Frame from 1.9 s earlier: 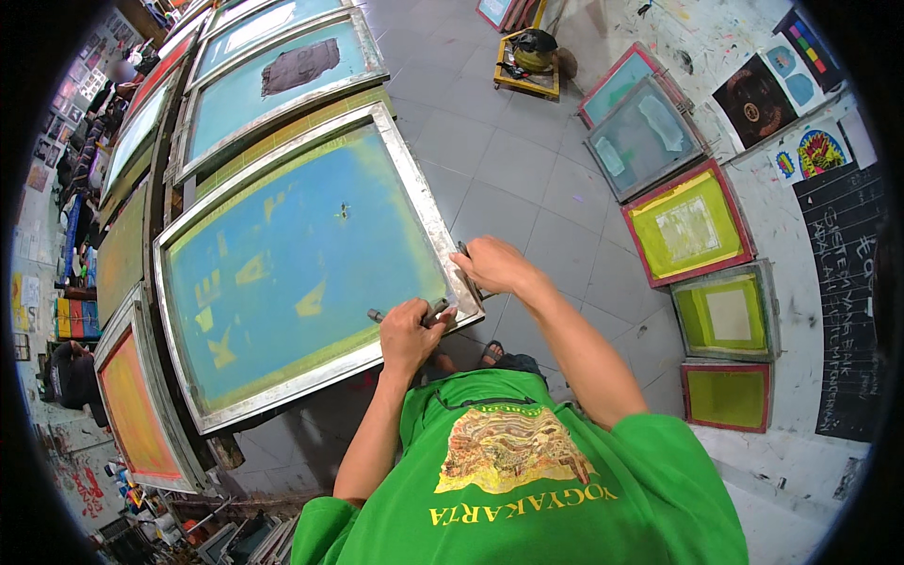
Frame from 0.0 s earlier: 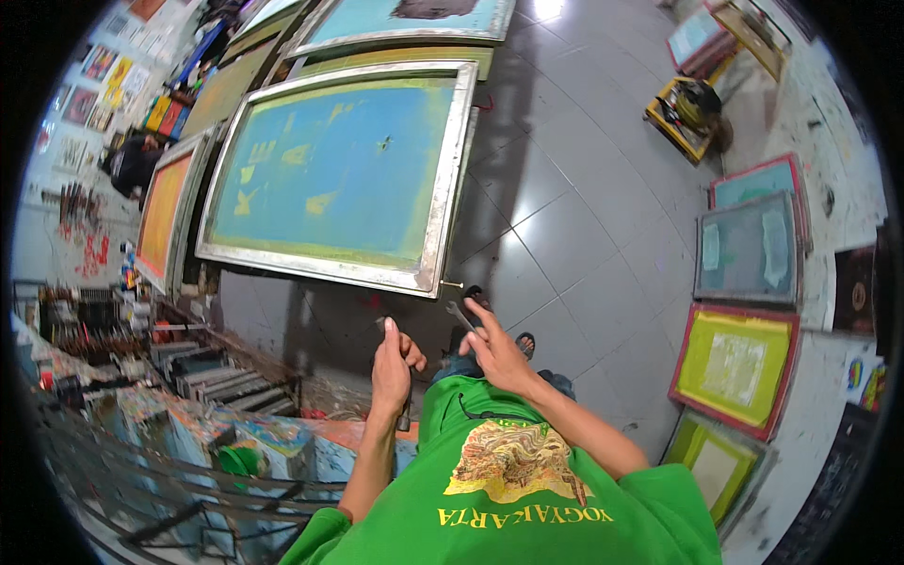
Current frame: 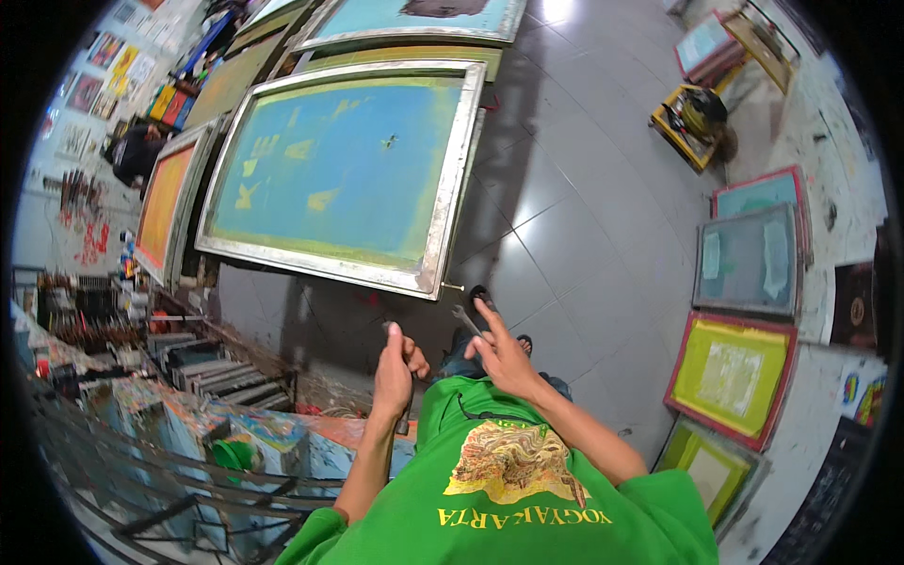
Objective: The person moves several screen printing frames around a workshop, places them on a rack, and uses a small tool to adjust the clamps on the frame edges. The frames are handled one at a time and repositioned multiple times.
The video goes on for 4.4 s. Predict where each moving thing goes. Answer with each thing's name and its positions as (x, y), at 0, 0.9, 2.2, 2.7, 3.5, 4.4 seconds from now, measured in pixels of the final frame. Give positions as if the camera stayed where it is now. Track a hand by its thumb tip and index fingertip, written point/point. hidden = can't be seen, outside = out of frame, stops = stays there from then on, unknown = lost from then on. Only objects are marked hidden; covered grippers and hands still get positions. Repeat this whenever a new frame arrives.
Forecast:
T-handle socket wrench: (403, 388) (524, 322) (519, 296) (516, 292) (512, 286) (504, 278)
small open-end wrench: (468, 322) (497, 227) (451, 258) (448, 263) (435, 275) hidden
left hand: (392, 324)/(412, 354) (483, 299)/(513, 295) (472, 282)/(498, 285) (473, 282)/(490, 283) (493, 278)/(474, 280) (466, 270)/(480, 279)
right hand: (477, 337)/(475, 308) (521, 227)/(514, 228) (466, 244)/(460, 239) (463, 250)/(458, 243) (453, 245)/(439, 260) (434, 326)/(430, 330)

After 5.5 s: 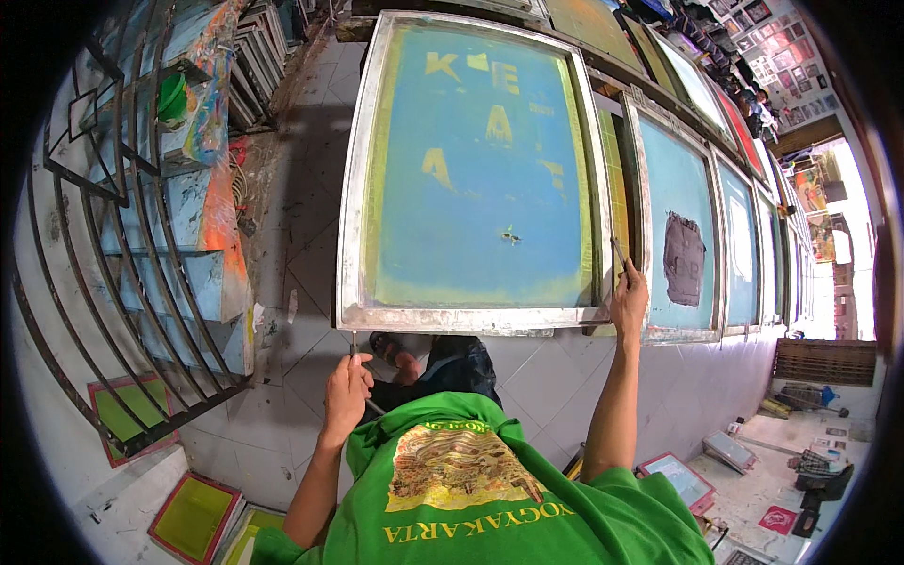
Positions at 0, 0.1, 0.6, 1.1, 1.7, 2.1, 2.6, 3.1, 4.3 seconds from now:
T-handle socket wrench: (359, 391) (361, 391) (354, 392) (356, 381) (364, 392) (363, 395) (320, 366) (287, 329) (293, 315)
small open-end wrench: (620, 254) (620, 250) (615, 258) (623, 277) hidden hidden hidden hidden hidden
left hand: (356, 357)/(369, 361) (357, 355)/(370, 357) (354, 348)/(359, 356) (349, 342)/(361, 358) (360, 347)/(366, 359) (358, 353)/(366, 360) (338, 347)/(329, 344) (343, 334)/(351, 299) (342, 323)/(356, 300)
right hand: (625, 273)/(627, 258) (625, 270)/(629, 256) (621, 266)/(625, 262) (548, 312)/(544, 310) (356, 325)/(348, 333) (359, 343)/(364, 341) (359, 334)/(353, 342) (359, 336)/(354, 344) (350, 340)/(353, 348)

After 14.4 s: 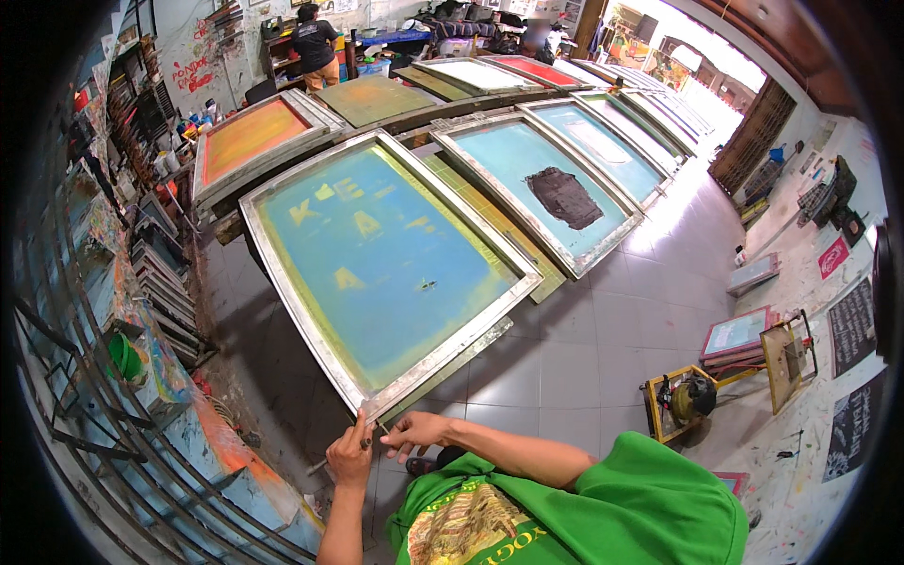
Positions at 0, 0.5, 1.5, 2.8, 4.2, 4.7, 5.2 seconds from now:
T-handle socket wrench: (338, 455) (337, 455) (339, 459) (343, 455) (324, 424) (329, 405) (331, 412)

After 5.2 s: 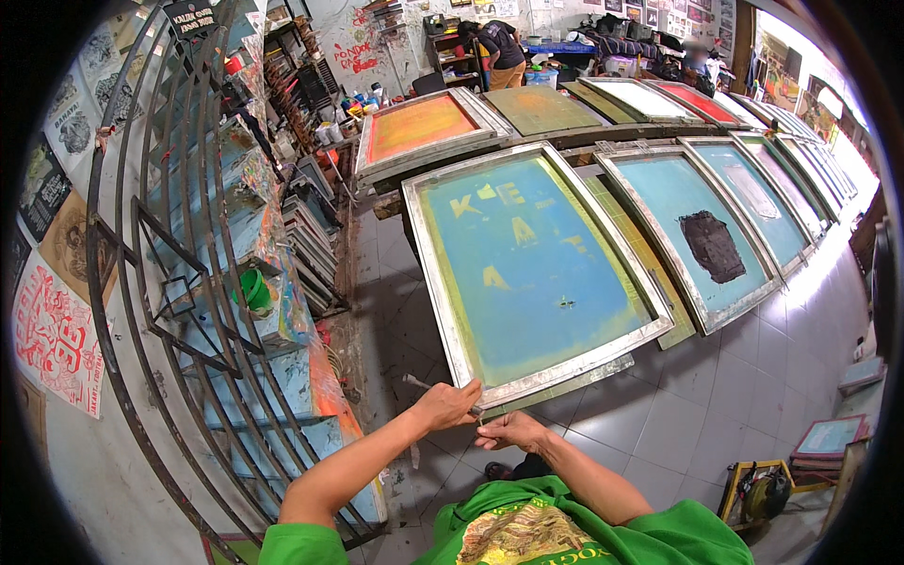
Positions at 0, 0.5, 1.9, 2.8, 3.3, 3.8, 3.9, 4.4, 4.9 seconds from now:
T-handle socket wrench: (438, 393) (438, 391) (433, 406) (488, 467) (506, 460) (481, 474) (481, 476) (482, 468) (507, 464)
small open-end wrench: hidden hidden hidden (662, 287) (662, 290) (488, 413) stops
left hand: (475, 419)/(472, 394) (480, 415)/(475, 393) (479, 413)/(476, 386) (488, 427)/(483, 439) (476, 436)/(490, 439) (488, 429)/(487, 439) (490, 429)/(486, 438) (494, 428)/(493, 440) (483, 426)/(501, 429)
right hand: (481, 428)/(478, 435) (482, 433)/(480, 439) (520, 438)/(517, 426) (675, 291)/(679, 281) (668, 299)/(674, 283) (492, 412)/(484, 399) stops

